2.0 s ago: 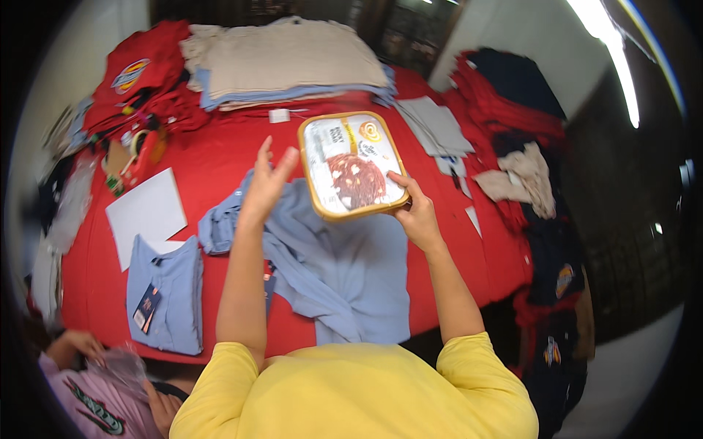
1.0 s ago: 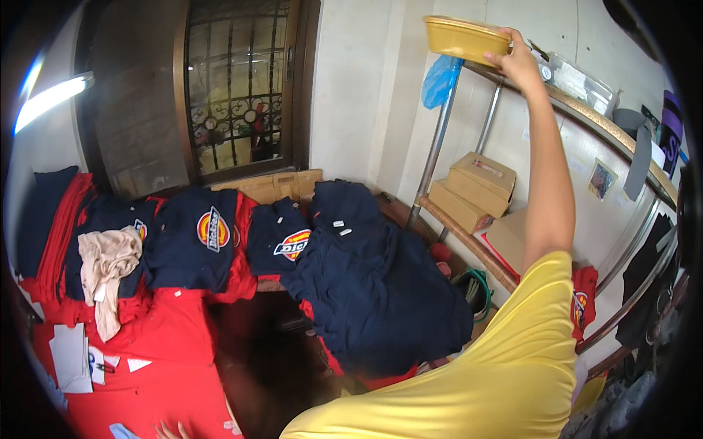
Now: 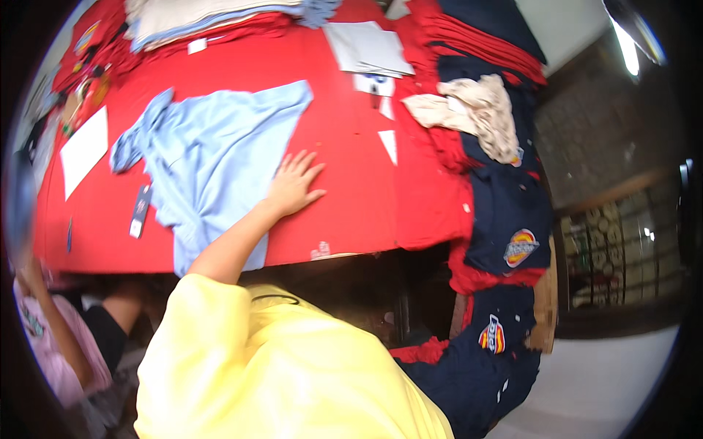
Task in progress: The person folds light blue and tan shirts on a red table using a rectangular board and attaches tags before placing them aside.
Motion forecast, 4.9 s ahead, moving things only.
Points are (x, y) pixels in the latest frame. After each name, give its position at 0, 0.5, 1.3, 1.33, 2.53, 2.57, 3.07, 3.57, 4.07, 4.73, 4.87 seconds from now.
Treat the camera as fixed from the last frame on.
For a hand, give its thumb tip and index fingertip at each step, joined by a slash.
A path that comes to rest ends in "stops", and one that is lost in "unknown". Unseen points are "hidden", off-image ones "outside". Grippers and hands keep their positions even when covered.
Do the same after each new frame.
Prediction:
light blue long-sleeved shirt with hang tag: (214, 159) (199, 165) (224, 154) (230, 144) outside outside (215, 178) (227, 185) (222, 189) (232, 164) (220, 167)
left hand: (321, 192)/(320, 163) (278, 172)/(275, 154) (205, 121)/(202, 99) (202, 117)/(199, 96) unknown
right hand: (540, 362)/(563, 350) (489, 321)/(503, 313) (280, 116)/(292, 96) (286, 111)/(299, 91) outside outside (386, 202)/(384, 188) (325, 210)/(334, 189) (319, 172)/(328, 163) (344, 70)/(347, 66) (332, 71)/(335, 63)

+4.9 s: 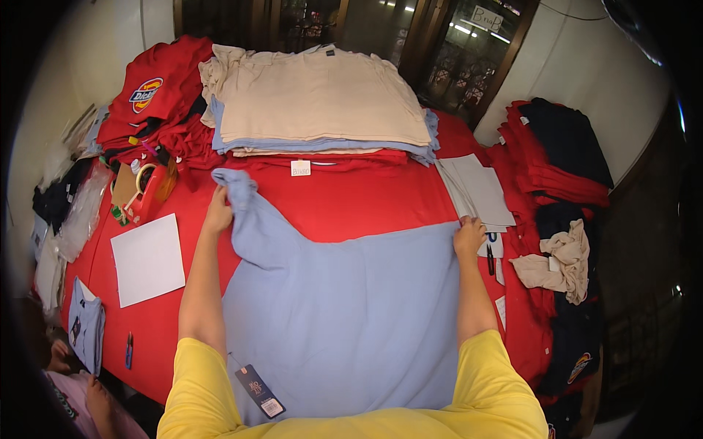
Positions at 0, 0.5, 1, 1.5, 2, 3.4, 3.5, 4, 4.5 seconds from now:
light blue long-sleeved shirt with hang tag: (343, 318) (351, 331) (348, 341) (347, 340) (347, 342) (347, 376) (346, 372) (341, 347) (343, 331)
left hand: (233, 202)/(233, 178) (266, 219)/(252, 205) (218, 265)/(208, 267) (242, 344)/(228, 343) (237, 393)/(217, 394) outside/(216, 438) outside (215, 385)/(203, 372) (257, 248)/(241, 237)
right hand: (461, 229)/(465, 221) (449, 246)/(460, 231) (472, 346)/(490, 341) (470, 390)/(472, 384) (468, 413)/(468, 404) (503, 412)/(496, 403) (501, 413)/(496, 406) (450, 367)/(459, 352) (428, 250)/(442, 233)

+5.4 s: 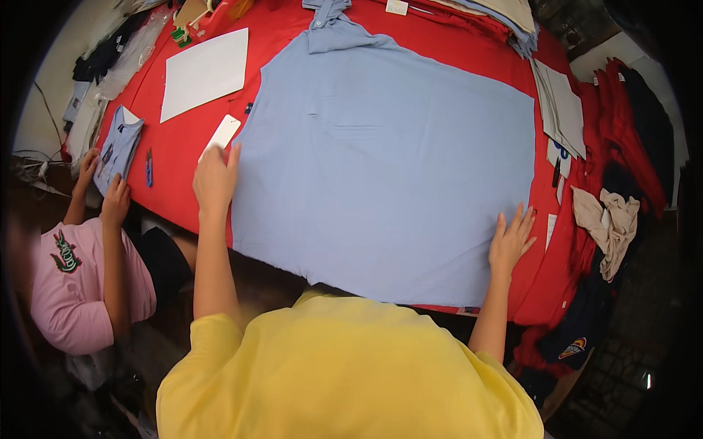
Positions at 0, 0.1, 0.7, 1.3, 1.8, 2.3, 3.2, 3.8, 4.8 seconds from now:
light blue long-sleeved shirt with hang tag: (384, 176) (382, 174) (390, 167) (387, 173) (388, 161) (393, 172) (393, 172) (393, 172) (380, 184)
rectangular cardboard folding board: (562, 108) (562, 108) (562, 108) (562, 108) (562, 108) (557, 105) (299, 141) (302, 135) (299, 146)
left hand: (234, 152)/(225, 159) (241, 172)/(228, 179) (220, 251)/(220, 253) (245, 209)/(235, 194) (263, 135)/(257, 117) (295, 106)/(281, 76) (231, 164)/(226, 147) (284, 137)/(287, 114) (269, 132)/(266, 105)
right hand: (500, 215)/(520, 204) (494, 228)/(513, 218) (490, 293)/(498, 294) (499, 248)/(510, 238) (519, 174)/(529, 163) (545, 116)/(547, 117) (354, 101)/(346, 93) (353, 97)/(342, 89) (300, 103)/(299, 83)

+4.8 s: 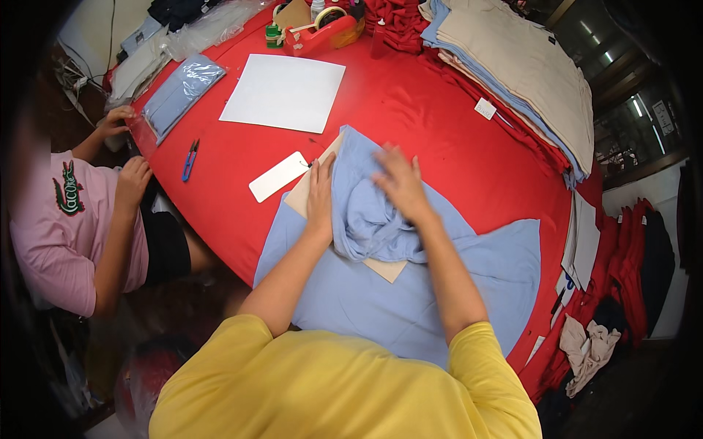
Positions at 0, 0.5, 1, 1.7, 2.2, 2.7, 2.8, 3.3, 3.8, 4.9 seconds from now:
light blue long-sleeved shirt with hang tag: (406, 269) (412, 267) (412, 275) (409, 268) (412, 274) (411, 270) (410, 269) (412, 279) (406, 271) (417, 241)
left hand: (330, 183)/(339, 156) (353, 193)/(363, 178) (338, 198)/(353, 176) (342, 198)/(355, 179) (338, 196)/(345, 185) (348, 207)/(347, 177) (348, 207)/(348, 176) (346, 207)/(346, 175) (348, 209)/(343, 182) (342, 166)/(339, 154)
right hand: (375, 175)/(380, 153) (496, 207)/(492, 188) (527, 329)/(533, 321) (509, 277)/(521, 267) (314, 341)/(320, 326) (467, 298)/(480, 289) (458, 286)/(474, 274) (497, 304)/(504, 302) (342, 337)/(338, 323) (466, 361)/(472, 357)

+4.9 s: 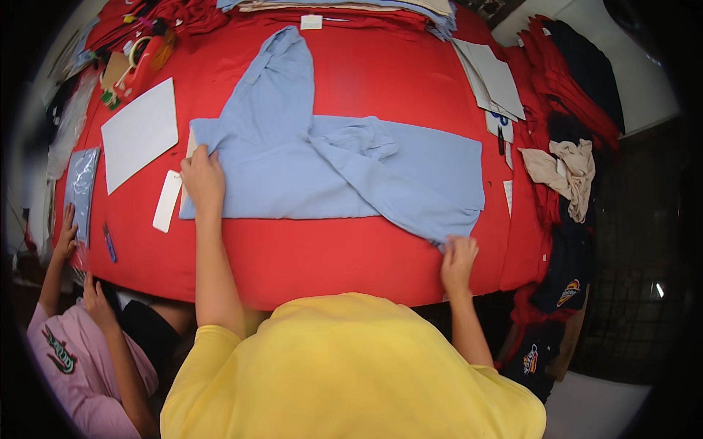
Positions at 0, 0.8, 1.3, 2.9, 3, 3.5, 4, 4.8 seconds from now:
light blue long-sleeved shirt with hang tag: (330, 170) (323, 168) (292, 158) (294, 165) (293, 170) (298, 172) (305, 162) (335, 167)
rectangular cardboard folding board: (192, 143) (192, 143) (192, 143) (192, 143) (192, 143) (192, 143) (188, 170) (195, 153)
left hand: (214, 154)/(206, 146) (216, 148)/(204, 148) (215, 159)/(207, 146) (182, 147)/(187, 143) (172, 150)/(176, 149) (195, 213)/(182, 212) (190, 212)/(185, 209) (220, 169)/(224, 147)
right hand: (447, 246)/(449, 239) (458, 164)/(478, 154) (302, 51)/(312, 39) (302, 182)/(290, 164) (295, 174)/(282, 158) (247, 144)/(236, 140) (203, 150)/(194, 147) (456, 166)/(459, 154)

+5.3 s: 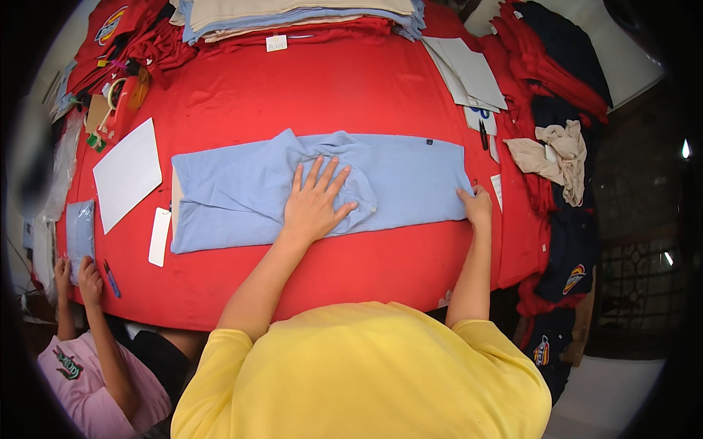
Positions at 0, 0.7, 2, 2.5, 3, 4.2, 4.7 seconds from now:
light blue long-sleeved shirt with hang tag: (324, 187) (288, 190) (228, 188) (228, 190) (257, 190) (288, 170) (290, 167)
rectangular cardboard folding board: (176, 200) (176, 200) (165, 188) (161, 192) (200, 230) (275, 241) (285, 236)
left hand: (350, 203)/(346, 170) (309, 177)/(297, 151) (187, 196)/(174, 191) (180, 197)/(173, 200) (222, 223)/(214, 228) (252, 215)/(239, 203) (245, 219)/(240, 211)
right hand: (459, 190)/(470, 188) (393, 173)/(390, 167) (324, 199)/(318, 184) (269, 202)/(269, 170) (268, 176)/(271, 142) (329, 200)/(329, 176) (340, 214)/(342, 201)

